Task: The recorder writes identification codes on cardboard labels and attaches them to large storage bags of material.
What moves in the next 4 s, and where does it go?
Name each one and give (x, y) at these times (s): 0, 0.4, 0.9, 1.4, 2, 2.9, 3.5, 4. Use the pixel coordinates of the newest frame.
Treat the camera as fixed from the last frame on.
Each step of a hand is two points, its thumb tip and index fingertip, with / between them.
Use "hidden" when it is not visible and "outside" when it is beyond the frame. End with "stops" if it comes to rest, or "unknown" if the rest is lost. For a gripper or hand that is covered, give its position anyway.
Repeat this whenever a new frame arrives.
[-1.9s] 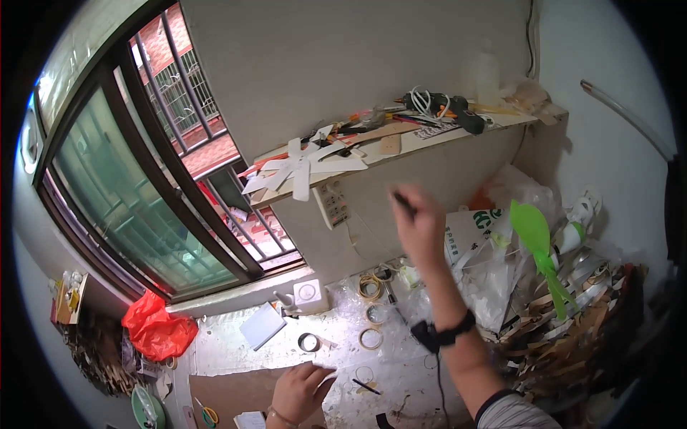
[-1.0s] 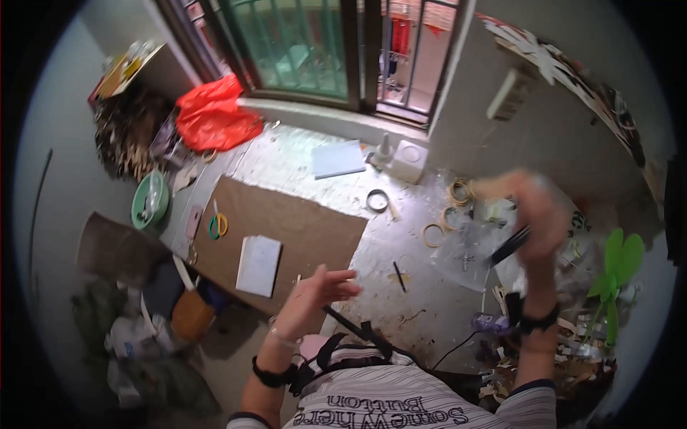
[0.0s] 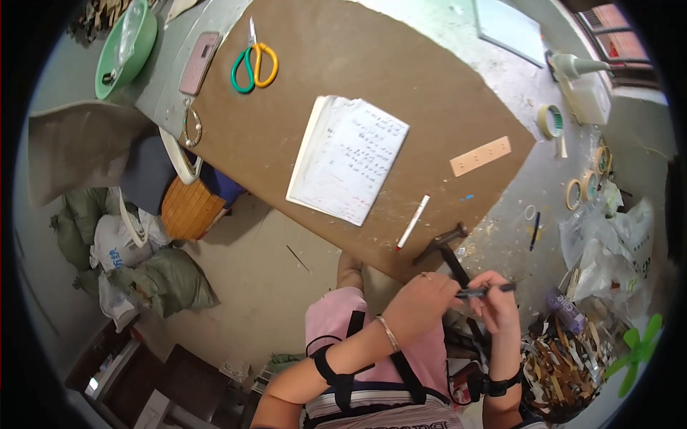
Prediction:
black marker: (485, 291) (591, 188) (512, 165) (506, 169) (513, 161) (527, 158) stops
black marker cap: (462, 294) (460, 229) (450, 156) (443, 153) (443, 153) (442, 153) (441, 152) hidden
left hand: (457, 302)/(452, 293) (425, 323)/(424, 321) (458, 159)/(448, 165) (452, 161)/(444, 162) stops
right hand: (489, 284)/(474, 284) (596, 173)/(588, 176) (496, 154)/(496, 153) (489, 160)/(494, 158) (495, 152)/(499, 153) (509, 149)/(510, 151) stops

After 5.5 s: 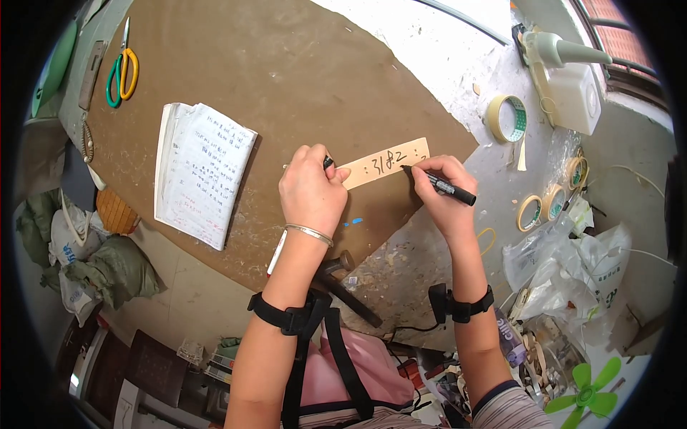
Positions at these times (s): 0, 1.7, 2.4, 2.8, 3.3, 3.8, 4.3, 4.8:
black marker: (442, 186) (479, 280) (133, 338) (97, 349) (75, 323) (82, 326) (79, 331) (81, 338)
black marker cap: (327, 162) hidden hidden hidden hidden hidden hidden (89, 328)
tan cardboard label strip: (383, 163) (390, 176) (390, 176) hidden hidden hidden hidden hidden
left hand: (341, 171)/(323, 176) (303, 278)/(302, 268) (147, 360)/(153, 355) (154, 385)/(154, 383) (103, 330)/(107, 328) (84, 289)/(95, 296) (90, 323)/(88, 315) (84, 322)/(84, 316)
right hand: (419, 172)/(423, 170) (472, 264)/(460, 270) (129, 332)/(138, 334) (99, 352)/(101, 349) (79, 327)/(80, 324) (82, 323)/(84, 324) (79, 328)/(82, 329) (80, 335)/(82, 334)

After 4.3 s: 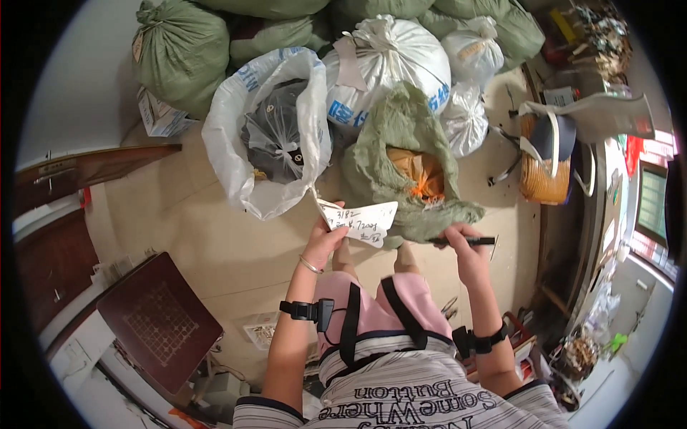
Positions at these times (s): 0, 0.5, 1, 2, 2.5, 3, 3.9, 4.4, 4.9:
black marker: (468, 241) (448, 260) (436, 264) (421, 249) (422, 248) (420, 247) (448, 262) (536, 321) (575, 350)
black marker cap: hidden (344, 237) (355, 240) (359, 238) (358, 238) (356, 238) (354, 233) (470, 292) (568, 349)
white handwritten tag: (360, 221) (361, 219) (365, 213) (364, 209) (364, 209) (363, 209) (358, 204) hidden hidden
left hand: (345, 226)/(343, 205) (345, 213)/(362, 201) (364, 221)/(368, 230) (368, 219)/(368, 224) (367, 219)/(370, 224) (366, 219)/(364, 225) (360, 219)/(364, 221) (468, 299)/(504, 260) (560, 350)/(585, 337)
right hand: (448, 231)/(444, 238) (441, 248)/(433, 250) (421, 253)/(419, 251) (414, 245)/(417, 239) (414, 244)/(416, 239) (412, 242)/(415, 236) (442, 256)/(442, 253) (545, 312)/(533, 320) (579, 348)/(574, 348)

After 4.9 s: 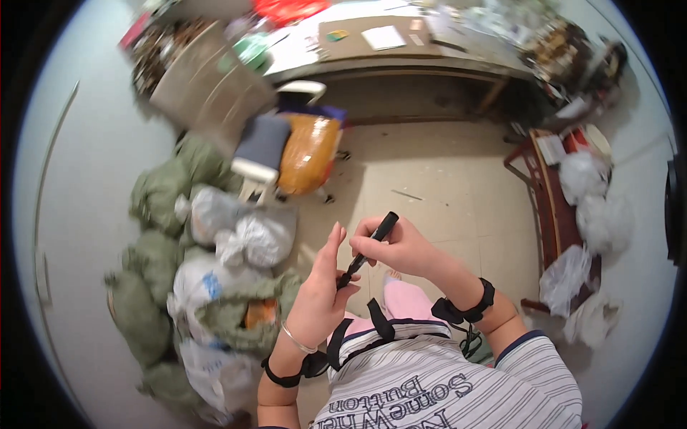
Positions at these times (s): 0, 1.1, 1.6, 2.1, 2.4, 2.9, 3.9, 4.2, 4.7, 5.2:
black marker: (370, 246) (478, 13) outside hidden hidden hidden hidden hidden hidden hidden
black marker cap: (342, 282) (471, 19) outside hidden hidden hidden hidden hidden hidden hidden
tan cardboard label strip: (416, 24) (416, 24) (416, 24) (416, 24) (416, 24) (416, 24) (416, 24) (416, 24) (412, 38) (442, 12)
green and yellow scissors: (337, 35) (337, 35) (337, 35) (337, 35) (337, 35) (337, 35) (403, 14) (455, 14) (480, 28) (448, 2)
left hand: (350, 289)/(335, 230) (468, 16)/(470, 23) (426, 6)/(425, 10) (417, 10)/(415, 14) (411, 10)/(408, 14) (401, 24)/(399, 30) (398, 28)/(395, 29) (431, 27)/(429, 29) (408, 46)/(403, 45) (440, 15)/(438, 16)
right hand: (357, 242)/(361, 251) (471, 10)/(470, 16) outside outside (468, 32)/(466, 33) (461, 48)/(459, 51) (413, 22)/(408, 27) (454, 28)/(452, 30) (480, 45)/(479, 43) (449, 17)/(449, 16)

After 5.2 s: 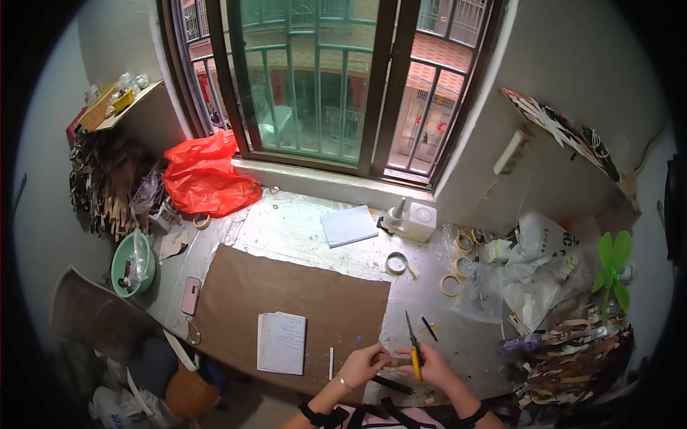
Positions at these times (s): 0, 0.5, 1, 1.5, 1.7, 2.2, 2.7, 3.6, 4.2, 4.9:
tan cardboard label strip: (393, 357) (296, 333) (236, 264) (232, 237) (230, 241) (237, 256) (232, 259) (212, 239) (287, 315) (531, 372)
green and yellow scissors: (414, 353) (316, 324) (268, 270) (247, 246) (238, 258) (244, 275) (240, 279) (216, 275) (289, 366) (528, 404)
left hand: (386, 360)/(384, 355) (293, 339)/(297, 333) (240, 265)/(248, 252) (236, 234)/(239, 234) (234, 237)/(237, 239) (241, 249)/(245, 252) (236, 249)/(237, 251) (224, 251)/(214, 246) (286, 319)/(280, 321) (527, 357)/(524, 359)
right hand: (402, 368)/(409, 356) (305, 343)/(316, 335) (259, 291)/(271, 282) (249, 269)/(257, 267) (247, 279)/(255, 273) (250, 290)/(267, 289) (249, 294)/(263, 292) (221, 301)/(229, 302) (278, 376)/(285, 377) (507, 402)/(501, 408)

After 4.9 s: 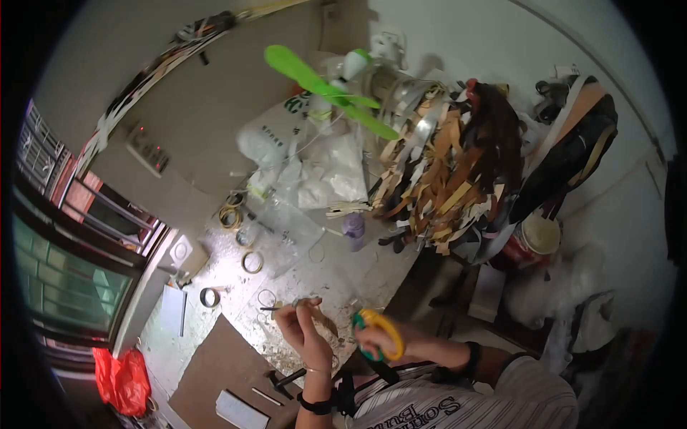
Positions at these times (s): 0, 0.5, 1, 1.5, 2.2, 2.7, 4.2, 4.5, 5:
tan cardboard label strip: (320, 316) (374, 195) (370, 222) (322, 397) hidden hidden hidden hidden hidden
green and yellow scissors: (376, 332) (485, 299) (477, 280) (407, 203) (454, 279) (432, 288) (421, 335) (436, 361) (471, 352)
long thin white strip: hidden hidden (379, 198) (348, 285) (330, 282) (337, 267) hidden hidden hidden
left hand: (300, 305)/(302, 307) (363, 152)/(359, 151) (372, 184)/(376, 190) (329, 359)/(329, 359) (299, 273)/(293, 276) (308, 294)/(309, 299) (287, 265)/(277, 248) (297, 288)/(286, 269) (388, 307)/(389, 297)
right hand: (359, 338)/(366, 342) (477, 304)/(470, 306) (470, 290)/(461, 286) (407, 215)/(418, 212) (451, 287)/(458, 283) (435, 290)/(439, 284) (430, 343)/(431, 338) (444, 371)/(445, 366) (477, 359)/(477, 354)

